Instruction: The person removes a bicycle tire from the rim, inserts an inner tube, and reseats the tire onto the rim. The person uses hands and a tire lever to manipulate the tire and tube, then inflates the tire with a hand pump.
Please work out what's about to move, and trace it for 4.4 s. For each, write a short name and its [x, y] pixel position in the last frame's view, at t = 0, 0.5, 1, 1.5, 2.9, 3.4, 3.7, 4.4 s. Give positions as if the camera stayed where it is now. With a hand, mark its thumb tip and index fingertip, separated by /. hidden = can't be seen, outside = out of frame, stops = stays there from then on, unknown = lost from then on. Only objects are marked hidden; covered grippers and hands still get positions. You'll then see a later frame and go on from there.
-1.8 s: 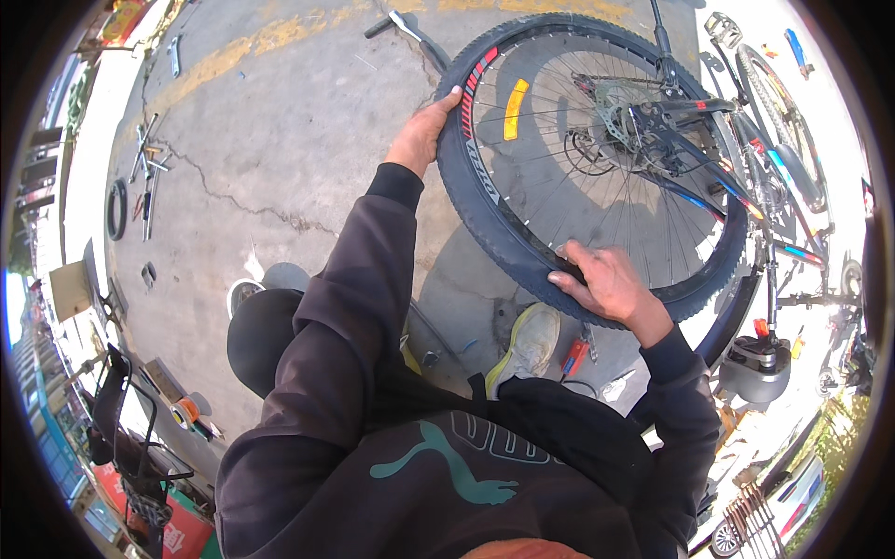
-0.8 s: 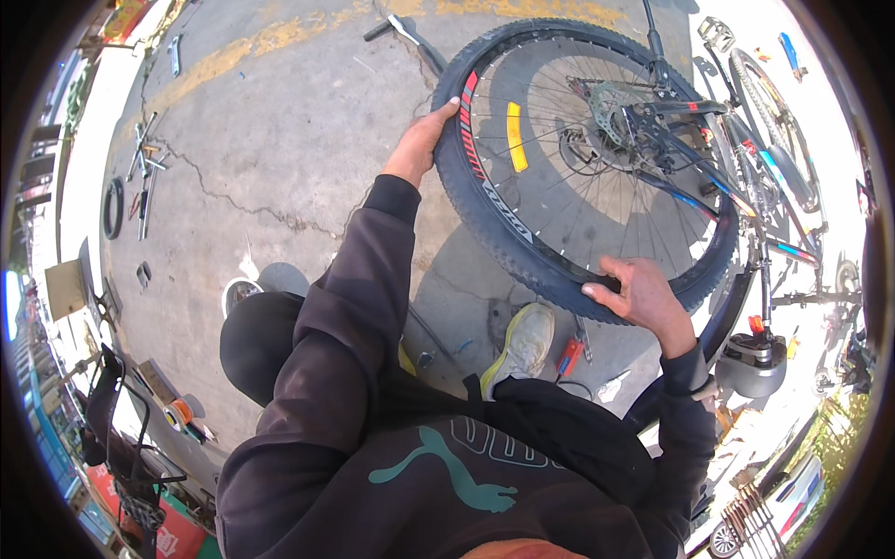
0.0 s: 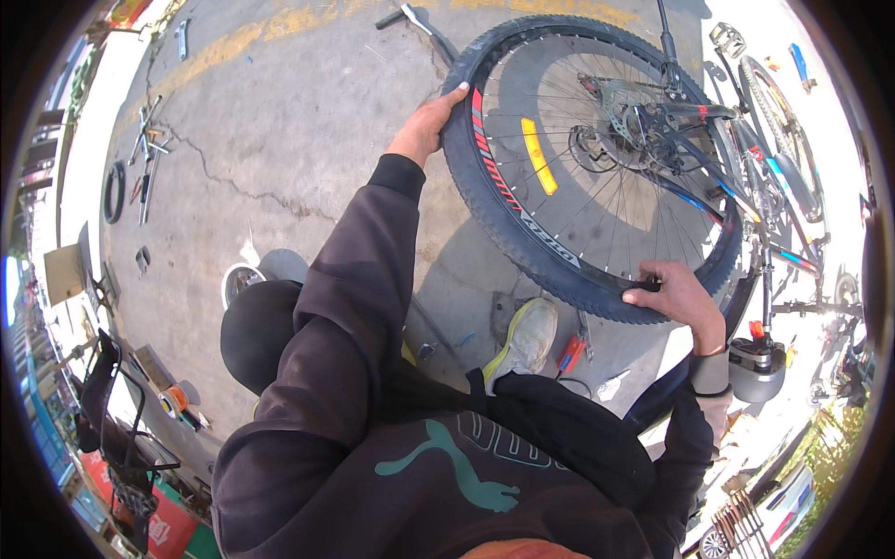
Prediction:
left hand: [465, 85]/[473, 102] [458, 82]/[472, 94] [468, 84]/[468, 102] [390, 108]/[430, 114] [447, 169]/[478, 171] [412, 122]/[456, 125] [426, 124]/[482, 126] [447, 155]/[501, 156]
right hand: [626, 300]/[646, 287] [640, 301]/[651, 286] [651, 301]/[662, 289] [633, 276]/[646, 283] [630, 266]/[650, 223] [597, 264]/[621, 238] [603, 231]/[609, 214] [527, 182]/[524, 174]

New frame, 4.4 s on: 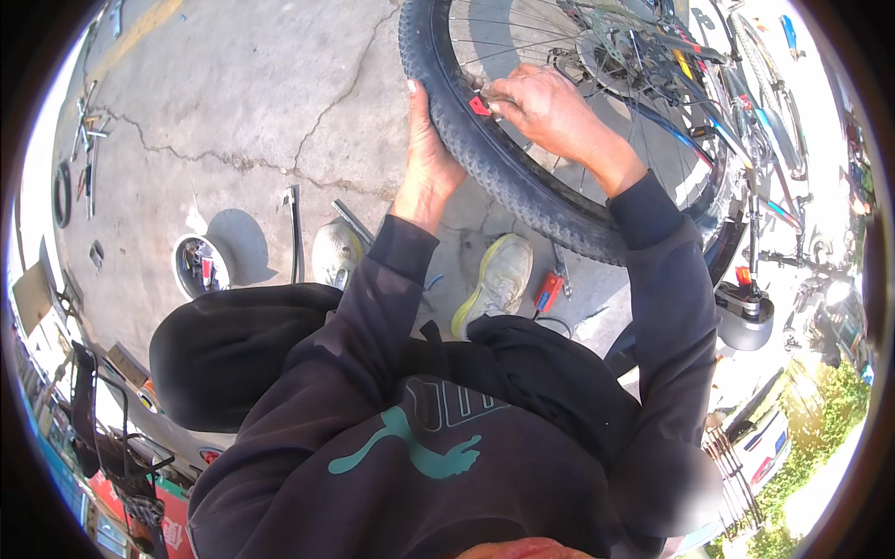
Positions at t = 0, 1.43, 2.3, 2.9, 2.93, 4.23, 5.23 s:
bicycle rear wheel with knobby black tire: [573, 91] [553, 101] [557, 100] [561, 103] [561, 103] [523, 89] [517, 97]
long metal tire lever: [357, 225] [357, 225] [357, 225] [357, 225] [357, 225] [357, 225] [394, 245]
left hand: [401, 80]/[465, 79] [429, 84]/[458, 83] [432, 80]/[467, 87] [474, 130]/[471, 130] [473, 131]/[469, 131] [436, 89]/[464, 100] [413, 246]/[413, 231]
right hand: [497, 107]/[493, 98] [500, 115]/[497, 113] [502, 121]/[502, 124] [502, 119]/[499, 116] [502, 119]/[498, 114] [498, 134]/[501, 103] [526, 129]/[533, 91]

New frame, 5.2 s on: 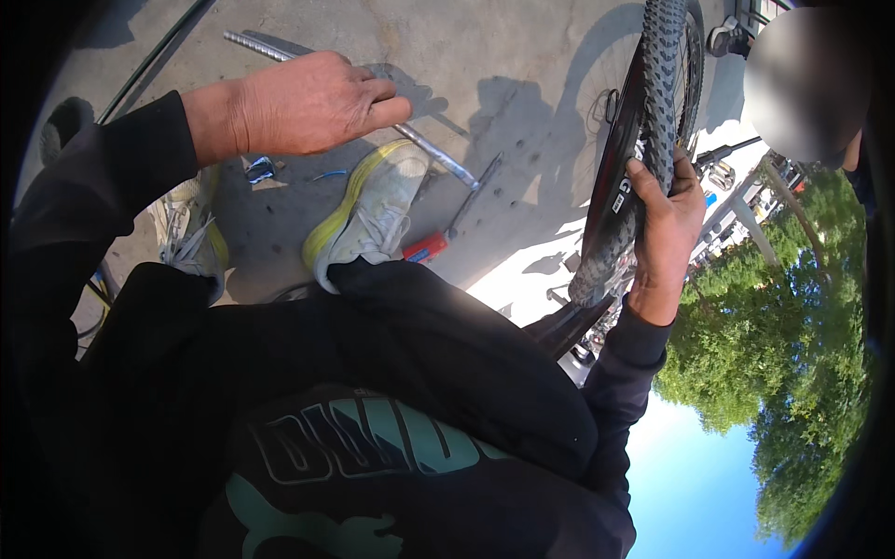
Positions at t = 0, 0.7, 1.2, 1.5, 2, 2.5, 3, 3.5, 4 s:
bicycle rear wheel with knobby black tire: [646, 133] [649, 124] [649, 127] [647, 124] [646, 144] [642, 155] [638, 162] [634, 153] [630, 159]
long metal tire lever: [366, 103] [483, 150] [474, 157] [496, 91] [576, 103] [604, 106] [629, 110] [630, 94] hidden
left hand: [370, 119]/[388, 102] [530, 151]/[527, 148] [568, 144]/[547, 174] [557, 135]/[530, 113] [570, 126]/[576, 106] [580, 145]/[617, 122] [594, 47]/[624, 104] [607, 39]/[630, 94] [529, 52]/[515, 40]
right hand: [634, 161]/[650, 139] [639, 161]/[652, 137] [635, 168]/[649, 143] [622, 171]/[648, 146] [602, 212]/[637, 181] [612, 217]/[633, 179] [610, 171]/[604, 155] [595, 157]/[583, 139] [594, 147]/[579, 133]

